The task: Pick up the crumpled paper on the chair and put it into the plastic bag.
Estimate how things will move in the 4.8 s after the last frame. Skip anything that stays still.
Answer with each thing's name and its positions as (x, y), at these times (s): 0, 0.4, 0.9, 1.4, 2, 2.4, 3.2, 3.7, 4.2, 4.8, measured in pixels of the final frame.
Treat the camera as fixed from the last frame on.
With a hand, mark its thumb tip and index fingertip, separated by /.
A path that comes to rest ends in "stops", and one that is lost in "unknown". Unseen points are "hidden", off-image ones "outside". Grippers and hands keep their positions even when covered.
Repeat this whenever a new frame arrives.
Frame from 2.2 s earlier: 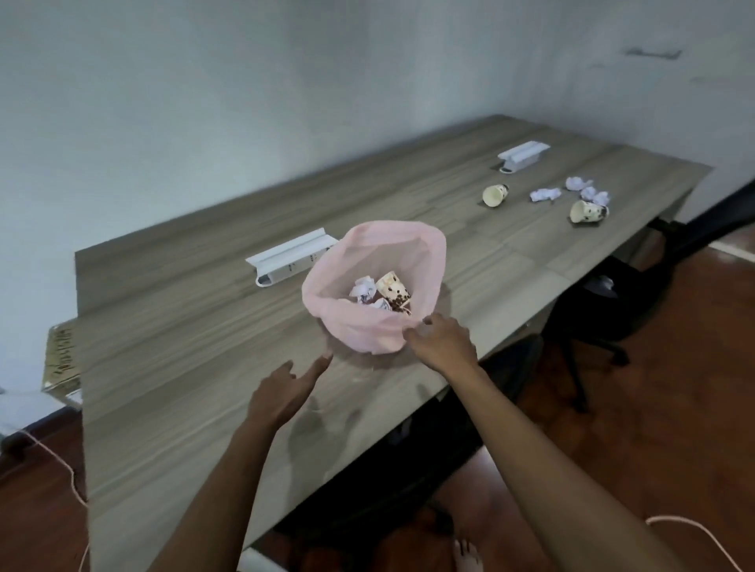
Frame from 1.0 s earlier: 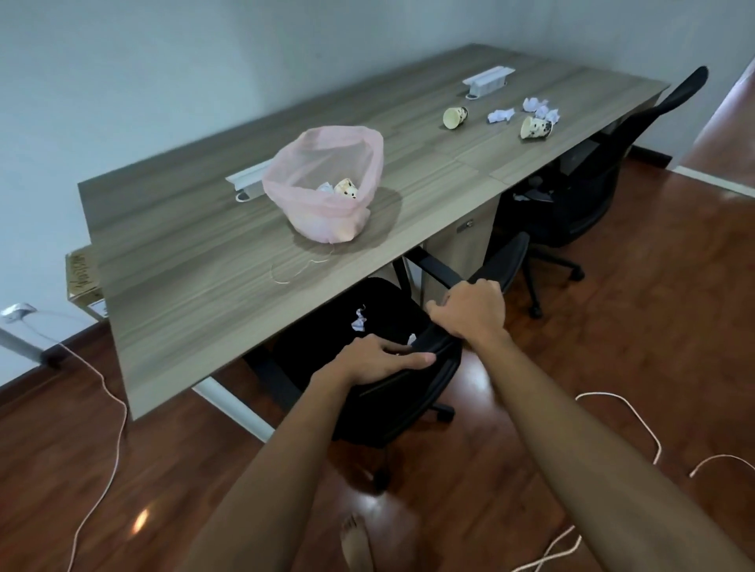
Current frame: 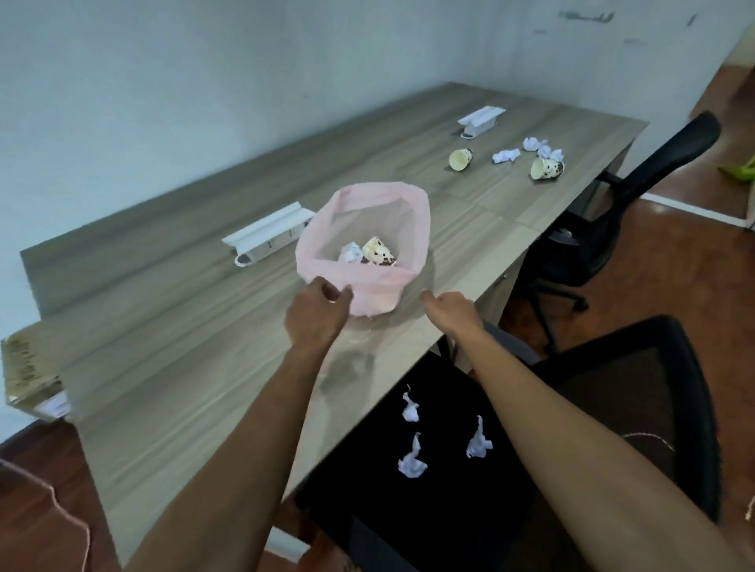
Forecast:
pink plastic bag: (363, 248) (364, 244) (356, 273) (357, 288) (364, 283) (359, 283) (364, 275) (370, 276) (362, 276) (355, 269)
crumpled white paper: (412, 462) (412, 462) (412, 462) (412, 462) (411, 451) (429, 410) hidden hidden hidden hidden
crumpled white paper: (409, 408) (409, 408) (409, 408) (409, 408) (409, 408) (409, 408) (409, 408) (411, 408) (412, 408) (378, 247)
left hand: (349, 286)/(338, 298) (317, 230)/(294, 230) (273, 268)/(273, 269) (279, 297)/(278, 299) (303, 294)/(301, 300) (298, 290)/(297, 294) (314, 278)/(311, 283) (329, 279)/(328, 286) (314, 289)/(313, 295) (316, 279)/(313, 288)
right hand: (424, 289)/(433, 317) (390, 272)/(394, 287) (379, 333)/(373, 338) (417, 398)/(407, 414) (395, 471)/(404, 464) (421, 416)/(425, 418) (463, 318)/(457, 326) (395, 416)/(405, 405) (408, 413)/(411, 412) (380, 263)/(393, 255)

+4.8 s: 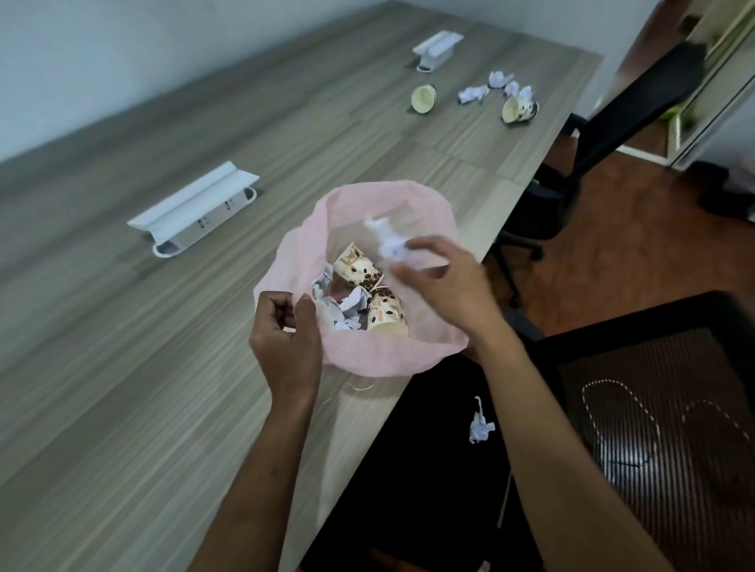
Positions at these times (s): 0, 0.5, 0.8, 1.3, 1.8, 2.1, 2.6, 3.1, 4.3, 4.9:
pink plastic bag: (363, 278) (381, 278) (390, 282) (390, 282) (383, 266) (369, 265) (414, 289) (463, 332) stops
black mesh office chair: (537, 460) (537, 460) (537, 460) (537, 460) (537, 460) (537, 460) (537, 460) (507, 455) (423, 420) (368, 425)
crumpled white paper: (480, 427) (480, 427) (481, 414) (467, 425) (517, 256) (379, 294) hidden hidden hidden hidden
left hand: (302, 298)/(299, 312) (340, 299)/(339, 311) (359, 305)/(363, 316) (358, 309)/(361, 318) (310, 280)/(309, 289) (303, 270)/(301, 278) (395, 295)/(297, 276) outside/(711, 459) outside/(587, 505) outside/(485, 503)
right hand: (394, 263)/(407, 247) (499, 347)/(497, 351) (457, 426)/(469, 413) (468, 439)/(464, 438) (495, 274)/(503, 265) (388, 282)/(386, 282) (503, 288)/(503, 300) outside (663, 366)/(639, 340) (548, 365)/(535, 322)

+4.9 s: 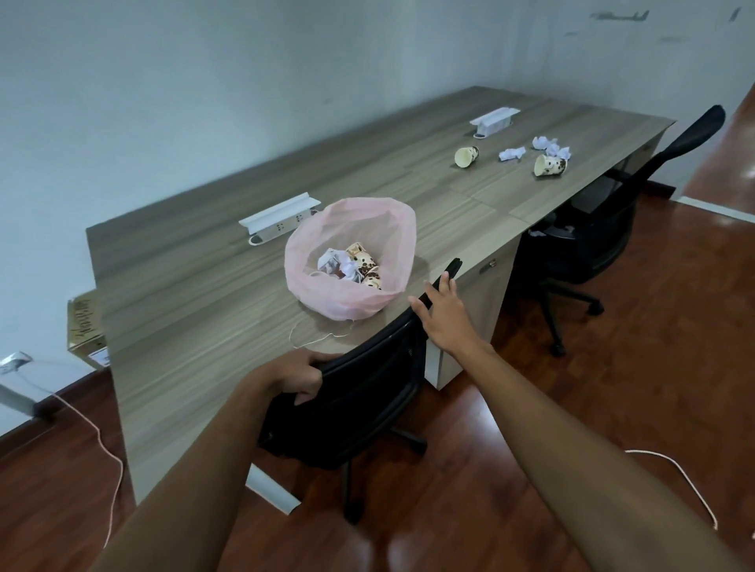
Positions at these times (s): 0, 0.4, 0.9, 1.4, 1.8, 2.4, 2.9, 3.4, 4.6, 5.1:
pink plastic bag: (352, 258) (352, 258) (353, 251) (358, 242) (431, 199) (501, 147) (509, 136) (515, 144) (493, 148) (484, 143)
black mesh office chair: (360, 395) (355, 390) (381, 404) (381, 404) (381, 404) hidden hidden hidden hidden hidden
patterned paper cup: (550, 166) (550, 166) (550, 166) (550, 166) (550, 166) (550, 166) (550, 166) (546, 163) (488, 141) (489, 132)
left hand: (298, 399)/(349, 364) (309, 397)/(342, 360) (346, 256)/(347, 248) (332, 203)/(332, 206) (392, 159)/(389, 161) (458, 109)/(454, 111) (491, 107)/(481, 108) (507, 118)/(488, 114) (450, 97)/(446, 99) (456, 101)/(449, 106)
right hand: (412, 297)/(427, 280) (412, 295)/(428, 281) (396, 254)/(414, 247) (414, 235)/(417, 239) (469, 182)/(473, 189) (525, 138)/(527, 146) (529, 118)/(532, 136) (551, 166)/(550, 159) (500, 81)/(499, 88) (487, 141)/(483, 140)

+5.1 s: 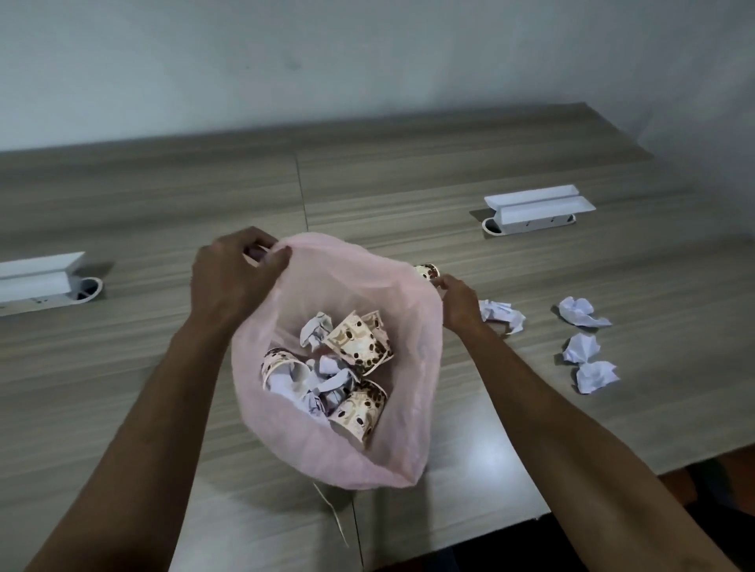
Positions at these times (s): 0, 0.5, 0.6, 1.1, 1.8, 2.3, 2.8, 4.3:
pink plastic bag: (339, 360) (341, 364) (341, 364) (347, 370) (348, 360) (381, 359) (381, 359) (473, 334)
patterned paper cup: (357, 342) (357, 338) (356, 340) (355, 348) (359, 347) (383, 343) (387, 343) (484, 351)
patterned paper cup: (426, 274) (438, 284) (441, 286) (453, 297) (308, 350) (341, 352) (328, 358) (421, 344)
crumpled white paper: (501, 315) (501, 315) (501, 315) (501, 315) (501, 315) (491, 310) (487, 323) (414, 299)
left hand: (285, 247)/(279, 246) (302, 267)/(298, 273) (301, 267)/(299, 272) (305, 267)/(303, 273) (304, 241)/(306, 247) (360, 217)/(363, 220) (390, 248)/(368, 237) (430, 225)/(431, 218)
right hand: (427, 298)/(430, 286) (416, 284)/(419, 272) (424, 288)/(430, 279) (443, 314)/(452, 319) (341, 299)/(357, 291) (495, 302)/(505, 297) (483, 328)/(487, 320) (560, 320)/(559, 321)

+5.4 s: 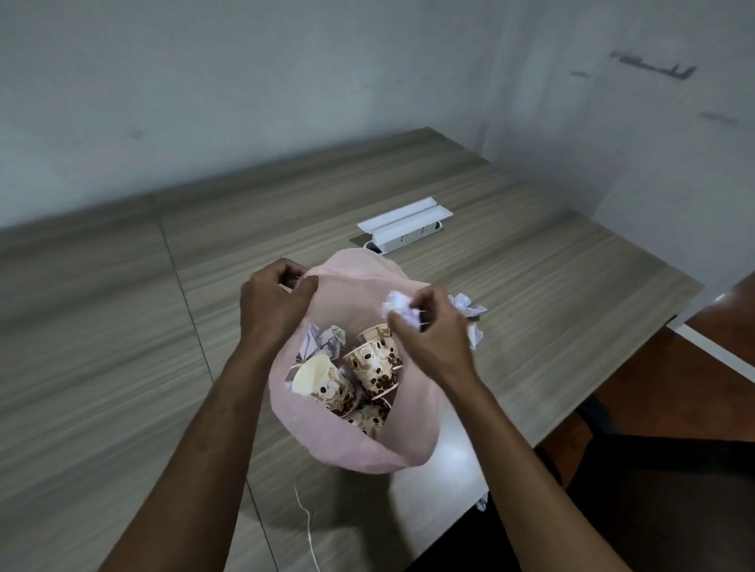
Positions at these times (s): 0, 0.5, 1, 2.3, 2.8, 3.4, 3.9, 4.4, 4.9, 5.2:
pink plastic bag: (356, 363) (368, 358) (373, 359) (384, 362) (383, 364) (368, 362) (369, 362) (357, 375) stops
black mesh office chair: (625, 513) (625, 513) (625, 513) (625, 513) (625, 513) (625, 513) (625, 513) (625, 513) (572, 512) (572, 530)
patterned paper cup: (372, 367) (371, 366) (371, 367) (372, 366) (373, 367) (373, 365) (370, 366) (376, 375) (382, 385) (382, 385)
patterned paper cup: (324, 382) (327, 373) (329, 371) (345, 367) (348, 365) (325, 375) (319, 378) hidden hidden hidden
crumpled white paper: (465, 305) (465, 305) (465, 305) (459, 305) (459, 326) (398, 314) hidden hidden hidden hidden
left hand: (313, 276)/(312, 277) (323, 264)/(322, 264) (331, 271)/(332, 272) (357, 264)/(358, 266) (360, 265)/(360, 270) (320, 268)/(319, 269) (337, 282)/(306, 256) (479, 378)/(437, 323) outside outside
right hand: (387, 317)/(406, 307) (472, 301)/(474, 304) (457, 357)/(457, 365) (455, 319)/(464, 303) (450, 327)/(451, 323) (394, 306)/(398, 295) (386, 333)/(389, 329) (563, 423)/(565, 423) outside outside

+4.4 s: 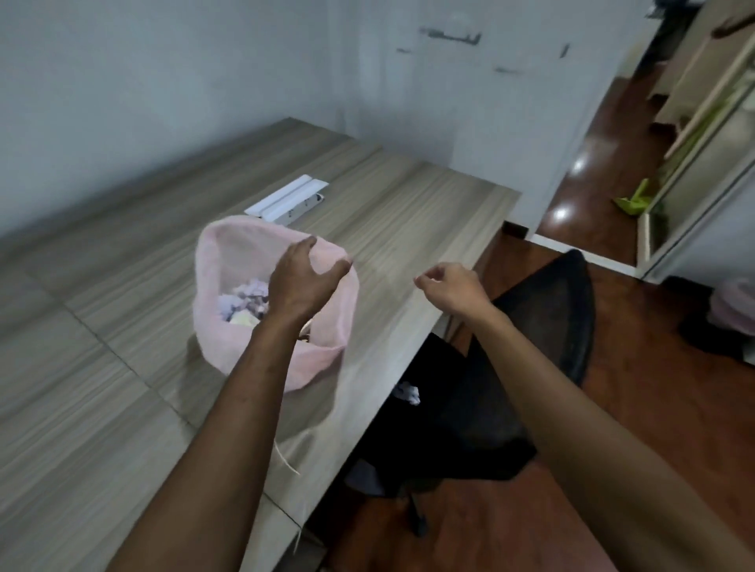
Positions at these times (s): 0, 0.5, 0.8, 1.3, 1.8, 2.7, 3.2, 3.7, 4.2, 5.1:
pink plastic bag: (274, 302) (274, 302) (274, 302) (274, 302) (274, 302) (274, 302) (286, 291) (377, 299) (384, 298) (381, 305)
black mesh office chair: (484, 395) (506, 389) (509, 400) (525, 454) (557, 483) (538, 465) stops
patterned paper cup: (292, 310) (298, 312) (298, 312) (298, 312) (298, 312) (298, 312) (281, 298) (383, 306) (393, 313) (387, 312)
crumpled white paper: hidden hidden (420, 458) (420, 458) (420, 458) (420, 458) (420, 458) (420, 458) (420, 458) (460, 372)
left hand: (348, 256)/(314, 235) (582, 471)/(533, 396) (579, 509)/(562, 416) outside/(641, 485) outside/(717, 543) (297, 277)/(275, 258) (231, 249)/(224, 258) (348, 248)/(333, 240) (342, 291)/(312, 279) (310, 295)/(308, 292)
right hand: (415, 275)/(422, 280) (564, 346)/(580, 315) (584, 362)/(598, 327) (661, 415)/(675, 373) (723, 469)/(746, 423) (363, 315)/(376, 324) (358, 295)/(358, 303) (413, 346)/(409, 359) (444, 414)/(439, 425) (452, 366)/(474, 364)

